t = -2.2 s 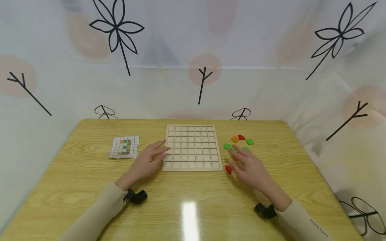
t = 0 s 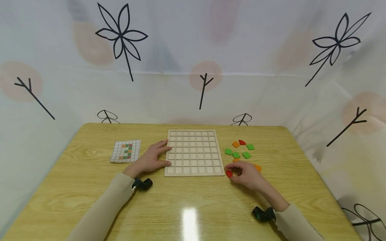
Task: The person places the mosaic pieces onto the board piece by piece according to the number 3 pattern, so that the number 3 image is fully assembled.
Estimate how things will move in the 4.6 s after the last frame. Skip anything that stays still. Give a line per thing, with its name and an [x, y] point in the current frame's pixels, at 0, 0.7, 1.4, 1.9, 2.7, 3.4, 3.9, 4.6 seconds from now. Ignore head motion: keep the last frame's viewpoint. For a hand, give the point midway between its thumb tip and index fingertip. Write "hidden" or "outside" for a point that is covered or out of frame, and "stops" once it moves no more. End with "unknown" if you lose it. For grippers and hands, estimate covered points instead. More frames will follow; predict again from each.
red quarter-circle mosaic piece: [229, 174] [232, 169] [224, 152] [214, 141] [202, 136] [200, 138] stops
right hand: [234, 175] [236, 171] [228, 153] [218, 143] [206, 137] [204, 140] [205, 140] [217, 136]

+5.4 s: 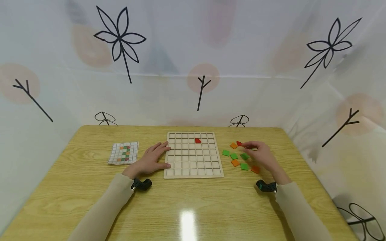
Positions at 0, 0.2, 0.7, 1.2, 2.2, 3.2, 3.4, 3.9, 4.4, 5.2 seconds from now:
green square mosaic piece: [244, 157] [244, 157] [244, 157] [244, 156] [244, 155] [232, 151] [226, 149] [208, 144] [198, 141] [193, 141]
right hand: [248, 148] [252, 153] [251, 157] [248, 157] [248, 156] [237, 152] [230, 150] [213, 144] [202, 141] [198, 141]

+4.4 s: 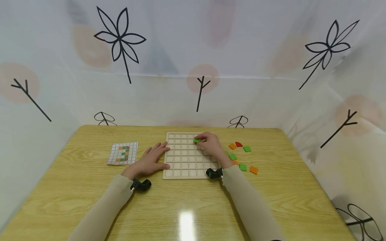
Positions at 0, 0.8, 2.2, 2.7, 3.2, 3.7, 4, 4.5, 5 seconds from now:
right hand: [201, 141] [197, 142] [197, 142] [198, 142] [202, 139] [215, 138] [227, 139] [236, 147] [236, 147]

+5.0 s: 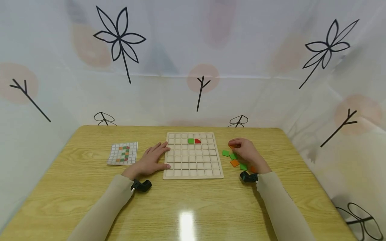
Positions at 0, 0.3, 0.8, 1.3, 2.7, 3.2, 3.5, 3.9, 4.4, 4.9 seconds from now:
orange square mosaic piece: [232, 146] [233, 146] [233, 145] [229, 143] [189, 139] [187, 141] stops
right hand: [237, 147] [237, 147] [236, 147] [232, 144] [191, 141] stops

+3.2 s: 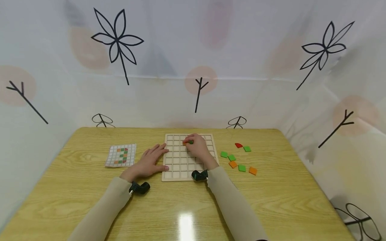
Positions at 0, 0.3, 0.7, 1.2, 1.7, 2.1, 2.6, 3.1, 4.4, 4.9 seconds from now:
right hand: [189, 144] [188, 144] [188, 143] [188, 144] [188, 144] [191, 140] [196, 139] [210, 142] [232, 156] [228, 155]

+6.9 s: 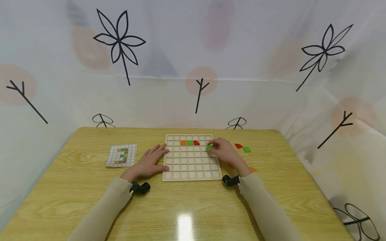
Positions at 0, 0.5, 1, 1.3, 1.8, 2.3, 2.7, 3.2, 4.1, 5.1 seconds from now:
green square mosaic piece: [209, 147] [199, 147] stops
right hand: [213, 148] [203, 148] [202, 149] [202, 149] [202, 149] [203, 148] [203, 148] [206, 145] [230, 151] [238, 165]

